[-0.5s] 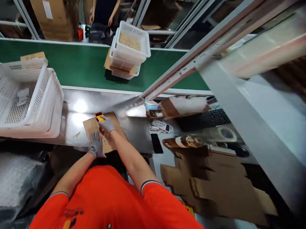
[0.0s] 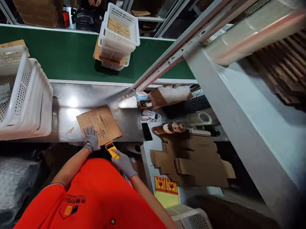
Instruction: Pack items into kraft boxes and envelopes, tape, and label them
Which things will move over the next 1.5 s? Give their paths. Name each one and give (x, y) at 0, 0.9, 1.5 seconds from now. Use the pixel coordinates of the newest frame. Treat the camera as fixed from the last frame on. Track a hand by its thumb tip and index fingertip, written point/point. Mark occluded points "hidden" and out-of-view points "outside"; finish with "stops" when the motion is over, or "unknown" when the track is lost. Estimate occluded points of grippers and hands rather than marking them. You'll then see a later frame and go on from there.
kraft cardboard box: (99, 125) (95, 117) (99, 131)
yellow tape dispenser: (113, 151) (104, 110) (104, 133)
left hand: (99, 148)/(96, 130) (86, 112)/(92, 106) (86, 122)/(88, 119)
right hand: (113, 159)/(111, 151) (102, 118)/(101, 108) (104, 141)/(102, 133)

